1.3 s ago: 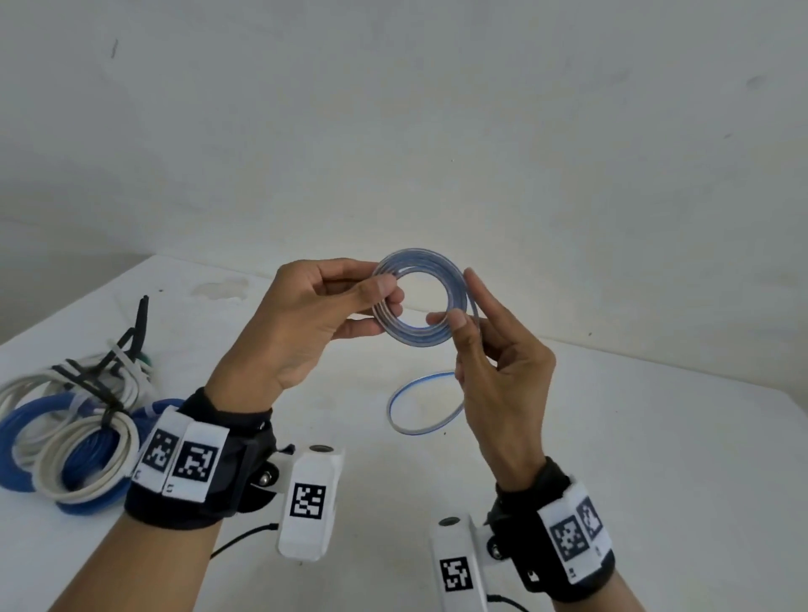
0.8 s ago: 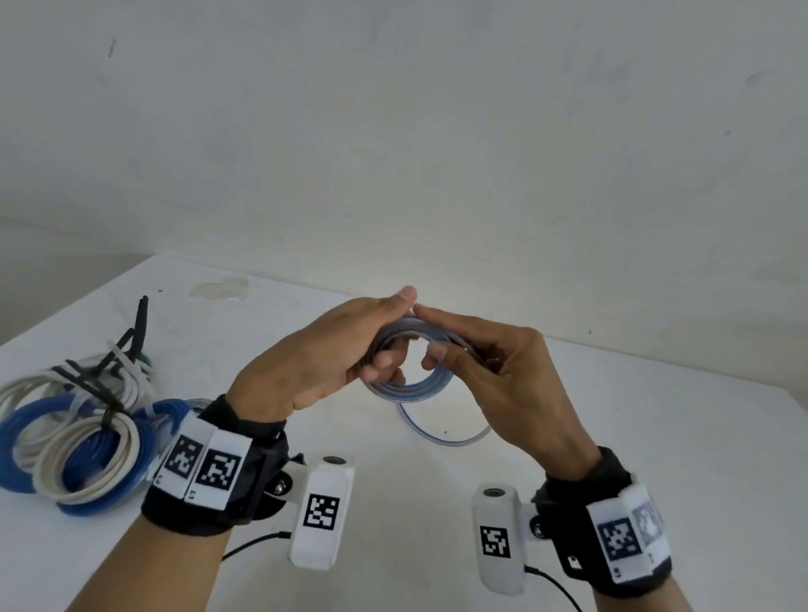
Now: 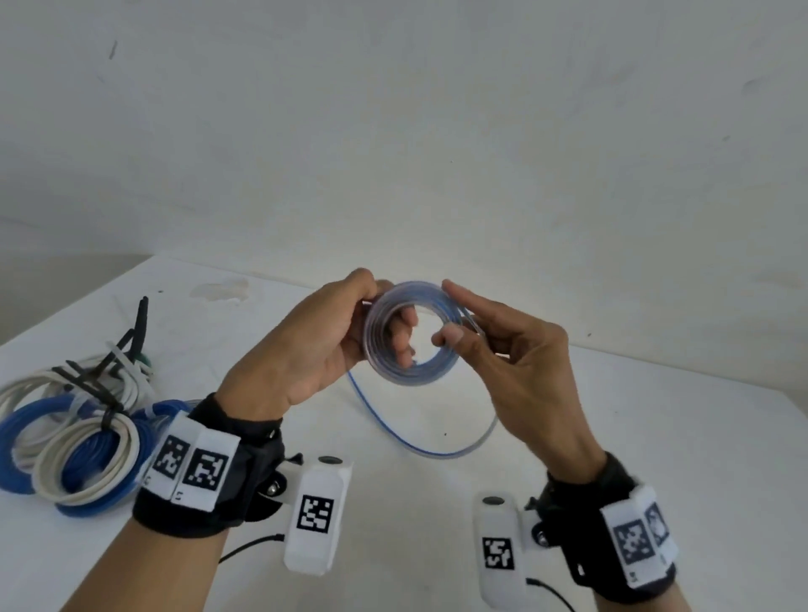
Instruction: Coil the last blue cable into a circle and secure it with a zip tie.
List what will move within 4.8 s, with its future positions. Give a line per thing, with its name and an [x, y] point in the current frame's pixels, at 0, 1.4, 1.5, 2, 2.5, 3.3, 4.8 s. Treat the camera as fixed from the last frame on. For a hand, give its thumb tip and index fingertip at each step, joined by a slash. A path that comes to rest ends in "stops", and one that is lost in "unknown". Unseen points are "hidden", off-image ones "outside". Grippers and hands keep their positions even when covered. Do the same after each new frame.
blue cable coil: [414, 333] [424, 359] [423, 360] [435, 337] [441, 312] [424, 316] [416, 333]
left hand: [385, 289]/[410, 329] [421, 331]/[432, 341] [421, 339]/[426, 345] [420, 327]/[426, 322] [420, 318]/[423, 300] [425, 312]/[415, 293] [403, 316]/[407, 305]
right hand: [444, 332]/[445, 288] [455, 341]/[440, 309] [455, 339]/[441, 307] [457, 334]/[458, 281] [458, 329]/[480, 260] [457, 325]/[464, 289] [471, 314]/[459, 290]

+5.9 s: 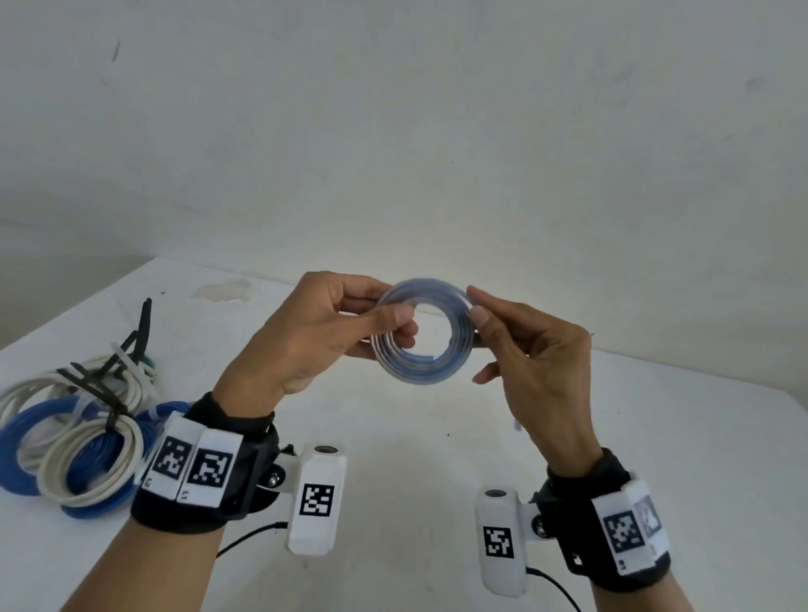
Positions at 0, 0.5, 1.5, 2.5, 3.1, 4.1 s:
blue cable coil: [423, 331] [441, 348] [461, 294] [425, 380] [438, 386] outside
left hand: [407, 312]/[413, 306] [425, 333]/[427, 330] [435, 297]/[438, 294] [423, 296]/[435, 357] [446, 317]/[429, 347] outside
right hand: [475, 314]/[471, 291] [470, 328]/[461, 290] [511, 317]/[514, 316] [451, 352]/[462, 352] [463, 352]/[470, 353] outside

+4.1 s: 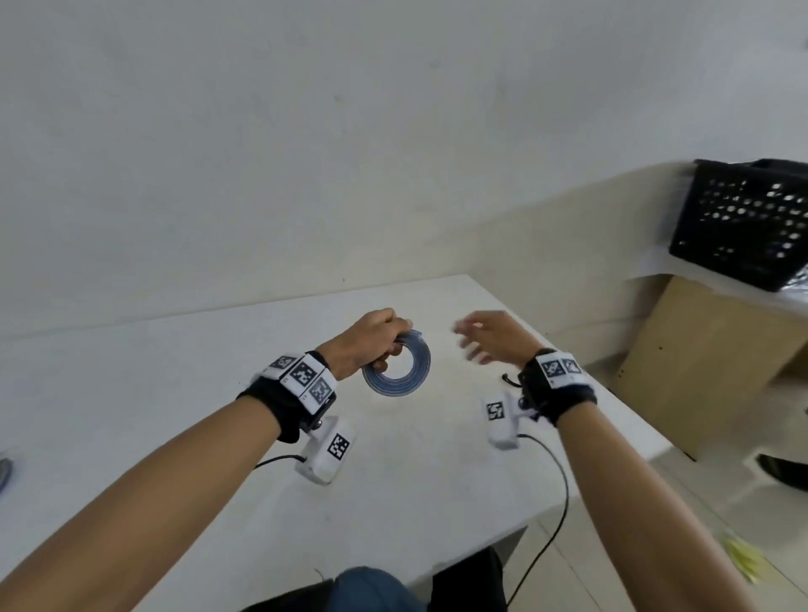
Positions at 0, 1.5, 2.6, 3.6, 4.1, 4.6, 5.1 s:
blue cable coil: [396, 363] [156, 335] [149, 315] [157, 319] [169, 324] [214, 345] [217, 350]
black zip tie: [510, 381] [147, 305] [142, 301] [149, 307] [173, 306] [216, 300] [219, 300]
left hand: [410, 323]/[395, 329] [142, 303]/[170, 312] [135, 287]/[166, 290] [140, 287]/[171, 291] [172, 296]/[182, 316] [210, 311]/[223, 332] [218, 309]/[219, 336]
right hand: [462, 331]/[466, 339] [165, 337]/[157, 334] [157, 292]/[166, 313] [164, 298]/[172, 315] [181, 286]/[188, 285] [223, 274]/[227, 279] [229, 272]/[233, 282]

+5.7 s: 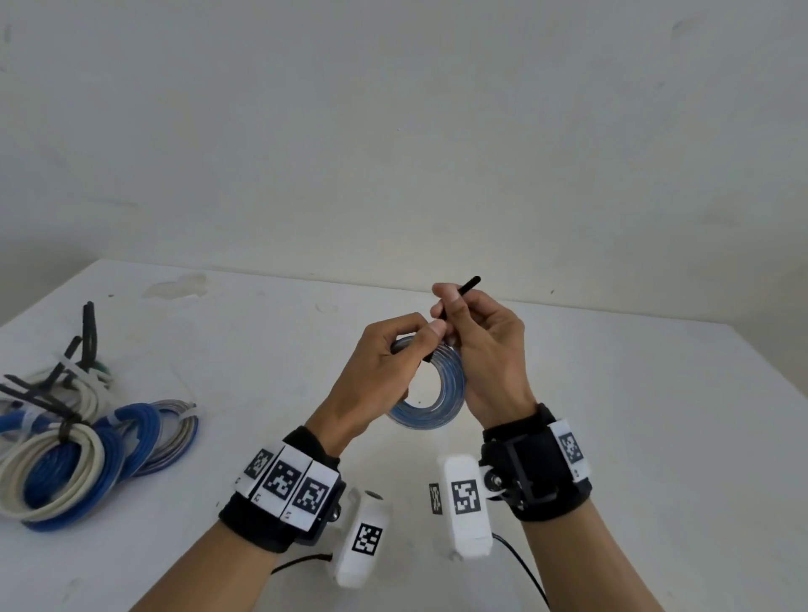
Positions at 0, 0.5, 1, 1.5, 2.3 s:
blue cable coil: [424, 382] [302, 424] [183, 438] [131, 438] [142, 496]
black zip tie: [449, 310] [311, 331] [159, 324] [114, 355] [159, 389]
left hand: [437, 320]/[441, 352] [295, 341]/[304, 370] [127, 434]/[149, 419] [73, 443]/[76, 427] [177, 407]/[168, 398]
right hand: [449, 291]/[432, 292] [321, 302]/[303, 302] [117, 307]/[162, 330] [119, 390]/[171, 373] [229, 447]/[256, 405]

